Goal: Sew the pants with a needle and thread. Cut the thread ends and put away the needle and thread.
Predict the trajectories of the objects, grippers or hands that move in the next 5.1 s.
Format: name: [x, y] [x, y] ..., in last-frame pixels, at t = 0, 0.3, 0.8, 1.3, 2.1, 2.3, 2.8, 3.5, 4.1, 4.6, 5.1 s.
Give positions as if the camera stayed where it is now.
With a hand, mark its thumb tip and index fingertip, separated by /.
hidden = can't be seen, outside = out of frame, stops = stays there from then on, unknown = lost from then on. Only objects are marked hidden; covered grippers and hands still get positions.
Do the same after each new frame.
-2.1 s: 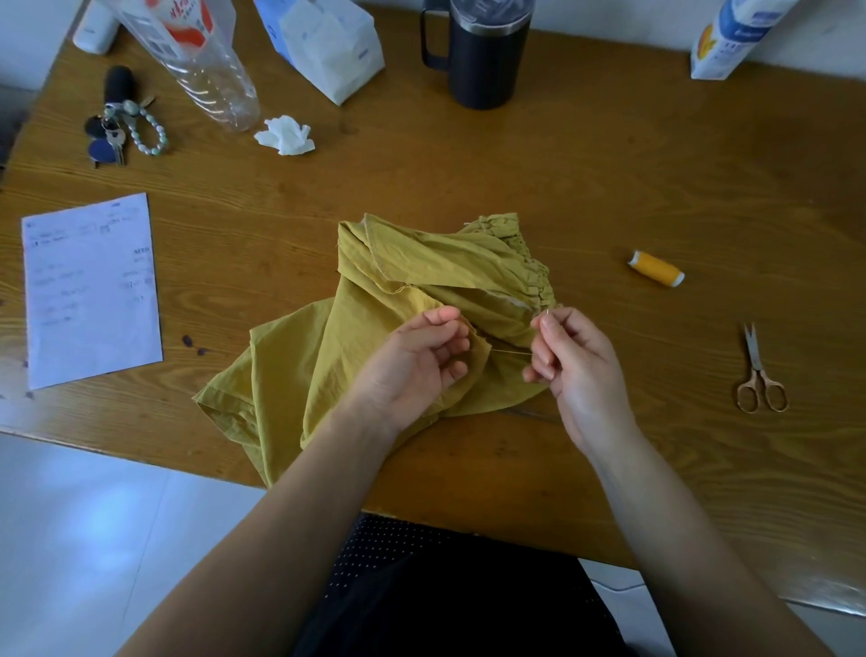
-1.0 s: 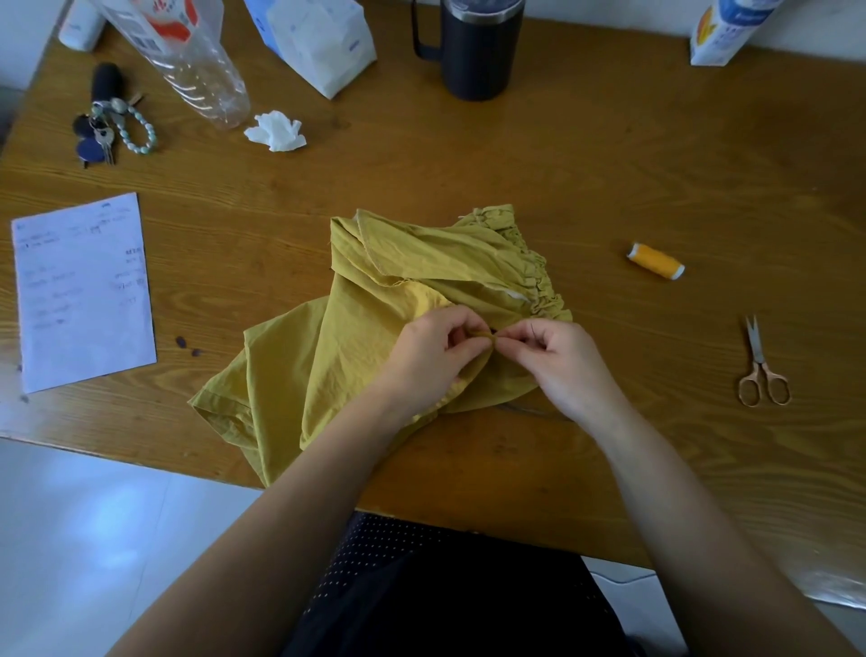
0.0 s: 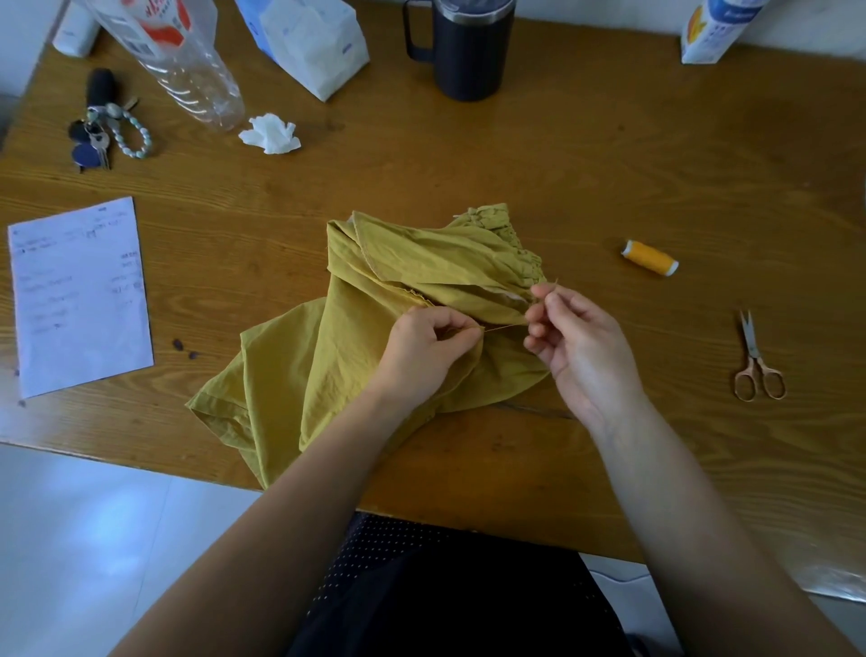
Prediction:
sewing needle with thread: [553, 286] [598, 274] [666, 261] [627, 240] [540, 249] [508, 247] [487, 230] [485, 227] [455, 212] [429, 187] [427, 188]
small rose-gold scissors: [755, 362] [755, 362] [755, 362] [755, 362] [755, 362] [755, 362] [756, 346] [664, 357] [557, 363] [528, 373] [504, 363]
left hand: [478, 327]/[484, 333] [479, 325]/[485, 334] [478, 325]/[484, 337] [480, 308]/[482, 287] [525, 250]/[543, 259] [496, 256]/[514, 261] [491, 262]/[508, 270] [490, 256]/[507, 264] [464, 242]/[481, 250] [442, 218]/[460, 225] [441, 219]/[458, 227]
right hand: [546, 298]/[526, 290] [585, 282]/[571, 270] [648, 266]/[635, 254] [630, 237]/[619, 228] [550, 250]/[534, 256] [551, 275]/[534, 278] [742, 354]/[751, 342] [668, 373]/[691, 363] [546, 383]/[536, 379] [532, 364]/[488, 403] [520, 340]/[478, 389]

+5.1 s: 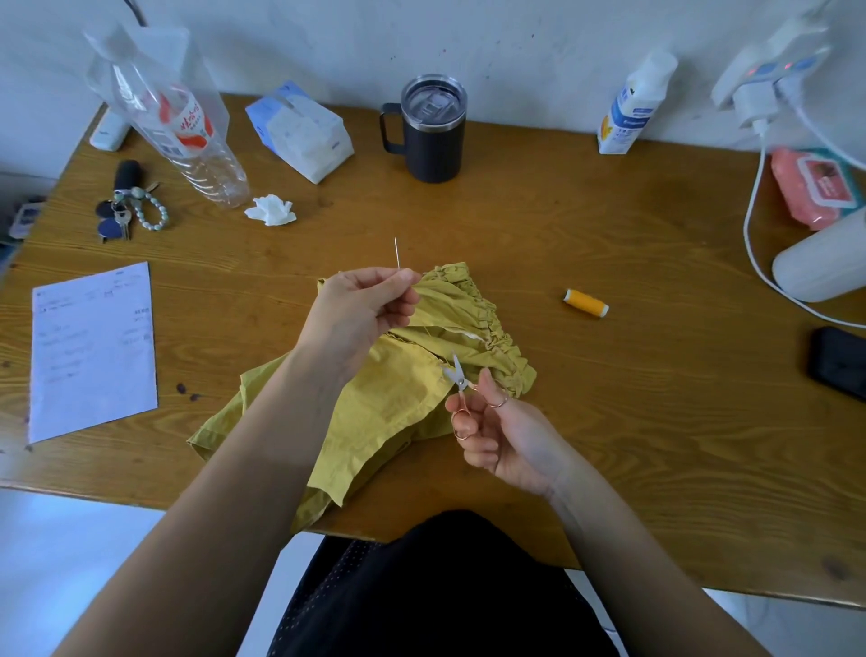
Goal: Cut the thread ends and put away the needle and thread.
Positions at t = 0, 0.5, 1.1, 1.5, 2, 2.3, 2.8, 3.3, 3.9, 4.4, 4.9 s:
sewing needle with thread: [396, 253] [396, 253] [426, 269] [466, 322] [480, 317] [481, 319] [478, 316] [476, 323] [427, 380] [380, 421] [302, 458]
small rose-gold scissors: [463, 387] [464, 381] [576, 337] [580, 322] [577, 285] [583, 269] [577, 275] [575, 314] [550, 362] [539, 392] [423, 467]
yellow thread spool: [586, 302] [586, 302] [586, 302] [586, 302] hidden hidden hidden [576, 337] [563, 400] [557, 417] [469, 470]
left hand: [408, 276]/[421, 281] [406, 275]/[419, 280] [433, 293]/[444, 299] [469, 346]/[477, 353] [483, 339]/[490, 344] [485, 343]/[493, 348] [483, 339]/[490, 343] [483, 346]/[492, 353] [446, 398]/[455, 407] [401, 438]/[410, 451] [322, 478]/[329, 490]
right hand: [475, 368]/[444, 410] [470, 371]/[452, 400] [575, 358]/[575, 336] [588, 331]/[588, 314] [580, 305]/[585, 286] [580, 283]/[588, 281] [569, 300]/[587, 285] [578, 318]/[582, 317] [556, 389]/[543, 383] [566, 385]/[535, 393] [484, 430]/[459, 453]

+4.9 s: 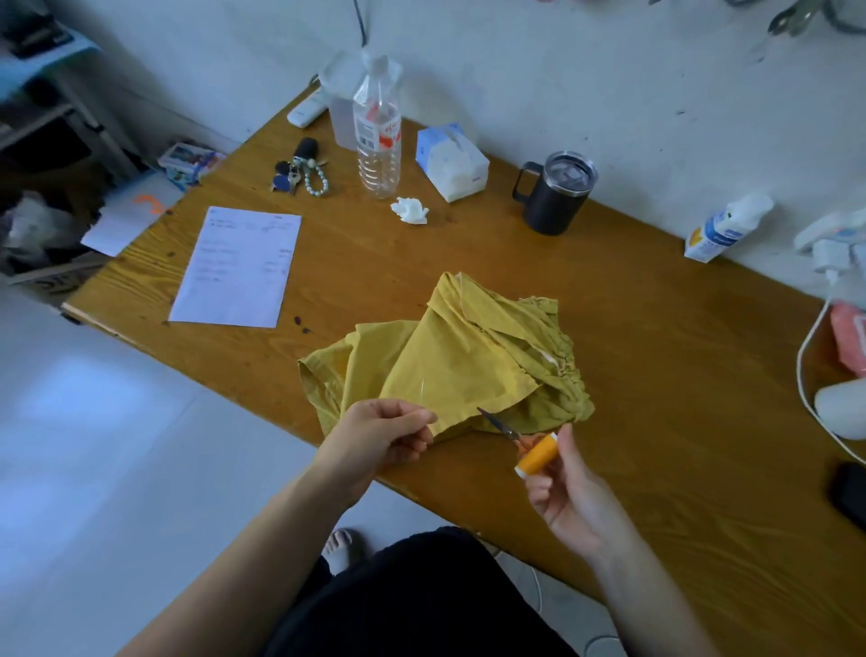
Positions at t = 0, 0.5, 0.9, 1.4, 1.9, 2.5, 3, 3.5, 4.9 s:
sewing needle with thread: [421, 393] [241, 497] [74, 594] outside outside hidden hidden hidden outside
small rose-gold scissors: [511, 433] [339, 484] [187, 529] [91, 564] outside outside outside outside hidden
yellow thread spool: [537, 455] [319, 486] [213, 524] [107, 567] outside outside outside outside outside
left hand: [430, 414]/[435, 424] [198, 527]/[201, 537] [109, 599]/[111, 607] outside outside outside outside outside outside
right hand: [559, 427]/[522, 445] [326, 447]/[316, 486] [216, 502]/[220, 517] [115, 554]/[122, 553] outside outside outside outside outside

